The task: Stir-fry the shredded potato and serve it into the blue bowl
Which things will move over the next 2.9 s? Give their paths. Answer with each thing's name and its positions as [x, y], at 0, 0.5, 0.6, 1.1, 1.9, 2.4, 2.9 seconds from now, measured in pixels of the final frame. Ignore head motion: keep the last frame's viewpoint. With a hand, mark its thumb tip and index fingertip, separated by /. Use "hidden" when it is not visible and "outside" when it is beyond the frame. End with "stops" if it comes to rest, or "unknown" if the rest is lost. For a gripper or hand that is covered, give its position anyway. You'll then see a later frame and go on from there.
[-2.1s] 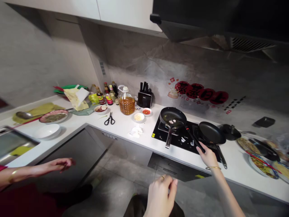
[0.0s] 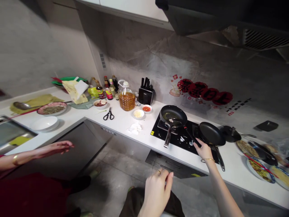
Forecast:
black spatula: [187, 131] [182, 126] [182, 126] [191, 134] [181, 160] hidden hidden
left hand: [168, 173]/[168, 181] [170, 165]/[170, 174] [170, 164]/[171, 172] [184, 182]/[181, 191] outside [143, 188]/[149, 196] outside
right hand: [194, 143]/[195, 139] [188, 132]/[188, 129] [187, 131]/[187, 128] [195, 148]/[198, 145] [178, 192]/[186, 179] unknown

